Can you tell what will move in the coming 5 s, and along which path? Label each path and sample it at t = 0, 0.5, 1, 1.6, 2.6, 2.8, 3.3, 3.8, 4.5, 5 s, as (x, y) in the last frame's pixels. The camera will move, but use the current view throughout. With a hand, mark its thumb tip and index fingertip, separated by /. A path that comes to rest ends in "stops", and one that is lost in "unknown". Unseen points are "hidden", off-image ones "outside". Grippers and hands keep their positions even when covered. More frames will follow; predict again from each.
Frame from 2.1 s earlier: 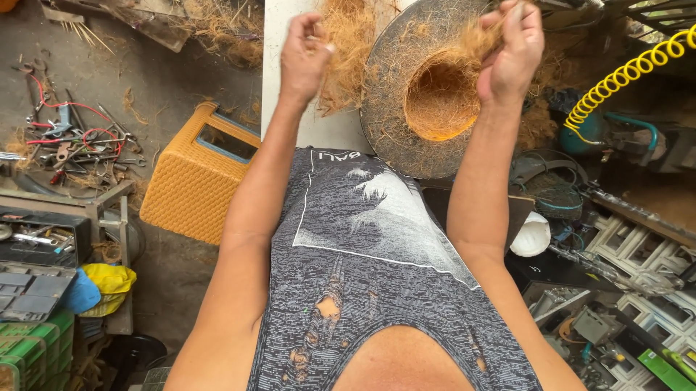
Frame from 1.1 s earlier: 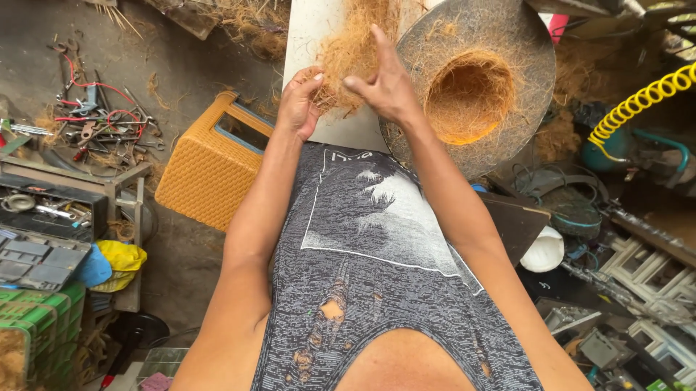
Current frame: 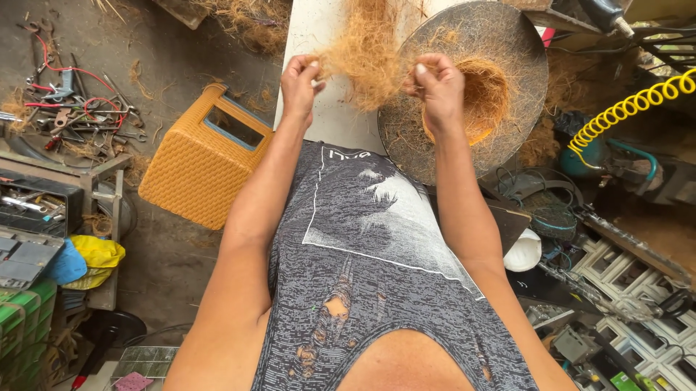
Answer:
large bundle of coconut fiber: (364, 54) (362, 55) (362, 48) (361, 46) (380, 48) (376, 42) (387, 41) (384, 22) (353, 25) outside
left hand: (315, 66)/(317, 61) (343, 88)/(336, 81) (358, 85)/(348, 79) (343, 106)/(352, 110) (329, 109)/(337, 116) (340, 102)/(342, 112) (315, 115)/(323, 126) (361, 66)/(378, 45) (346, 16)/(352, 22) outside
right hand: (417, 69)/(416, 66) (400, 68)/(397, 58) (360, 85)/(362, 82) (361, 71)/(371, 62) (390, 63)/(392, 52) (379, 72)/(388, 66) (402, 57)/(408, 35) (394, 57)/(398, 55) (404, 76)/(383, 64) (568, 107)/(578, 98)

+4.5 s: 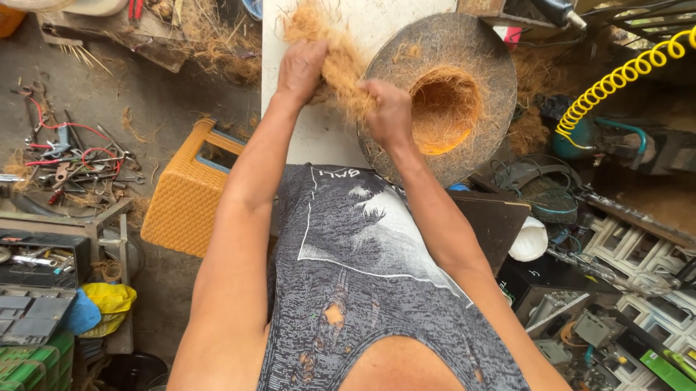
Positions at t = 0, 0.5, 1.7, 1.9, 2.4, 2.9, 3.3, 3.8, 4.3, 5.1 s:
large bundle of coconut fiber: (326, 54) outside (375, 60) stops
handful of coconut fiber: hidden (512, 92) (493, 163) (469, 166) (481, 164) (484, 142) (482, 145) (474, 142) (480, 148) (487, 175)
left hand: (318, 47)/(324, 52) (302, 16)/outside (459, 162)/(425, 115) (471, 176)/(455, 142) (474, 167)/(458, 134) (472, 156)/(466, 156) (466, 160)/(463, 162) (453, 163)/(454, 161) (473, 164)/(458, 139) (486, 165)/(473, 161)
right hand: (380, 97)/(358, 89) (534, 111)/(543, 101) (512, 159)/(518, 149) (483, 155)/(483, 153) (498, 170)/(503, 142) (490, 156)/(497, 149) (488, 166)/(490, 150) (485, 140)/(486, 126) (485, 156)/(479, 142) (513, 159)/(518, 161)

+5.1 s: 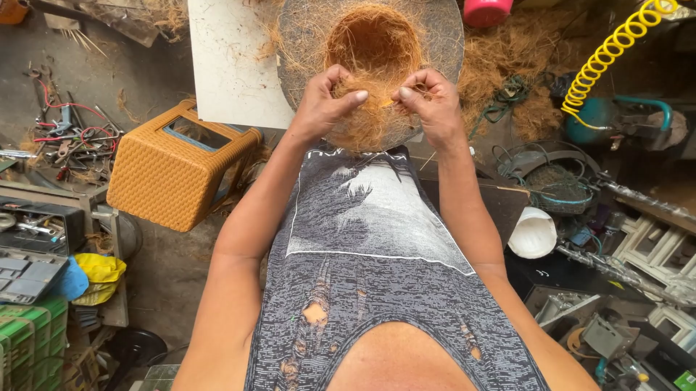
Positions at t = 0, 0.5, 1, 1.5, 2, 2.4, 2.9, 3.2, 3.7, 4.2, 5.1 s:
handful of coconut fiber: (372, 106) (367, 103) (375, 96) (375, 98) (376, 85) (382, 88) (376, 82) (390, 74) (376, 85) (377, 85) (382, 85)
left hand: (366, 93)/(353, 90) (369, 97)/(351, 64) (359, 111)/(344, 56) (363, 93)/(351, 85) (371, 95)/(357, 67) (371, 89)/(360, 61) (373, 89)/(373, 64) (387, 91)/(389, 71) (371, 95)/(373, 101) (369, 89)/(376, 96) (368, 97)/(381, 89)
right hand: (401, 88)/(404, 89) (385, 82)/(387, 91) (399, 68)/(406, 75) (400, 63)/(403, 69) (426, 79)/(425, 64) (413, 91)/(411, 89) (530, 81)/(537, 68) (408, 73)/(405, 69) (377, 66)/(373, 71) (377, 72)/(373, 68) (403, 73)/(395, 64)

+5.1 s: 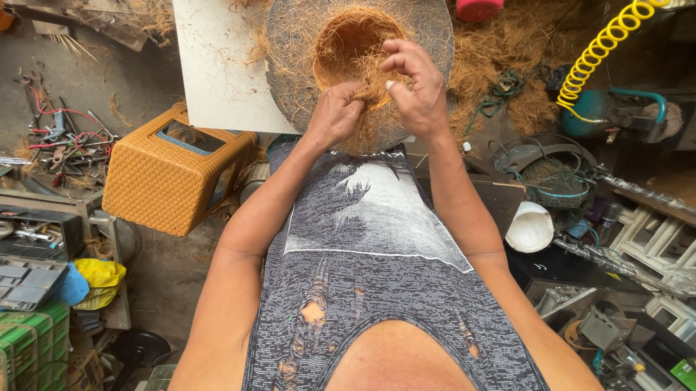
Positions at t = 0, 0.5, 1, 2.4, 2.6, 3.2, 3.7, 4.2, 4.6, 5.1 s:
handful of coconut fiber: (372, 92) (372, 94) (373, 88) (363, 107) (357, 113) (359, 98) (369, 93) (367, 89) (362, 84) (378, 52)
left hand: (359, 103)/(371, 95) (359, 105)/(375, 90) (357, 105)/(365, 90) (349, 108)/(354, 110) (344, 105)/(343, 109) (350, 102)/(350, 98) (345, 88)/(339, 75) (355, 91)/(341, 61) (353, 92)/(342, 57) (355, 60)/(354, 46)
right hand: (392, 81)/(383, 72) (377, 79)/(376, 86) (386, 87)/(385, 88) (412, 80)/(417, 88) (459, 80)/(460, 89) (549, 60)/(567, 44) (400, 80)/(402, 74) (380, 82)/(384, 69) (365, 96)/(369, 76) (402, 49)/(406, 43)

